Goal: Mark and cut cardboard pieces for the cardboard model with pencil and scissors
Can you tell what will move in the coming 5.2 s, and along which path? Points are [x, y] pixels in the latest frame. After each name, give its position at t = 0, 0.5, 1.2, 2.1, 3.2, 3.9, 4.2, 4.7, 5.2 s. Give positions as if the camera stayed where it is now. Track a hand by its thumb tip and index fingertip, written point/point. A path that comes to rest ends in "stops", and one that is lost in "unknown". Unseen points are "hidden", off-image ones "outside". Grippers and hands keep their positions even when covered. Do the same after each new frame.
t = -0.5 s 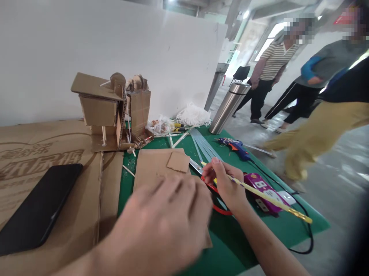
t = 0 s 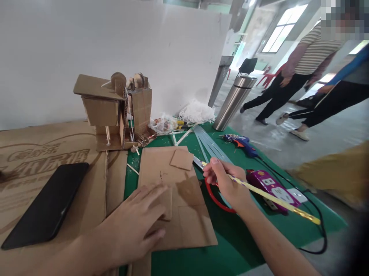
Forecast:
yellow pencil: [259, 192] [253, 195] [241, 202] [238, 204] [240, 203] [240, 202] [240, 202] [190, 190] [177, 160]
square cardboard template: [160, 203] [169, 222] [175, 235] [177, 236] [176, 237] [176, 236] [176, 236] [170, 223] [153, 198]
left hand: [158, 225]/[164, 218] [145, 246]/[171, 231] [149, 240]/[180, 245] [157, 243]/[182, 246] [153, 243]/[179, 246] [153, 242]/[179, 244] [152, 241]/[179, 244] [157, 246]/[164, 224] [140, 213]/[155, 197]
right hand: [211, 158]/[204, 172] [204, 162]/[200, 176] [194, 171]/[194, 184] [192, 174]/[191, 187] [192, 175]/[192, 188] [192, 175]/[192, 187] [192, 175]/[192, 187] [200, 169]/[198, 160] [193, 170]/[189, 159]

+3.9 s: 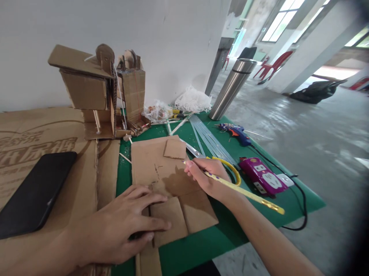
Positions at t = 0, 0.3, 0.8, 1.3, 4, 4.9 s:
yellow pencil: [234, 186] [234, 186] [183, 176] [170, 148] [175, 135] hidden
scissors with red and yellow handles: [211, 160] [211, 160] [211, 160] [211, 160] [247, 212] [238, 207]
large notched cardboard sheet: [170, 185] [170, 185] [170, 185] [170, 185] [175, 211] [155, 176]
square cardboard template: [169, 221] [169, 221] [164, 209] [146, 186] [149, 187] hidden
small cardboard scrap: [175, 149] [175, 149] [175, 149] [175, 149] [196, 166] [205, 142]
left hand: [146, 227]/[172, 228] [145, 226]/[171, 228] [150, 230]/[157, 210] [132, 200]/[148, 185] [150, 230]/[160, 198] [144, 218]/[165, 184]
right hand: [186, 162]/[186, 174] [186, 162]/[186, 174] [194, 157]/[192, 148] [187, 158]/[184, 147] [212, 235]/[217, 231] [193, 198]/[202, 201]

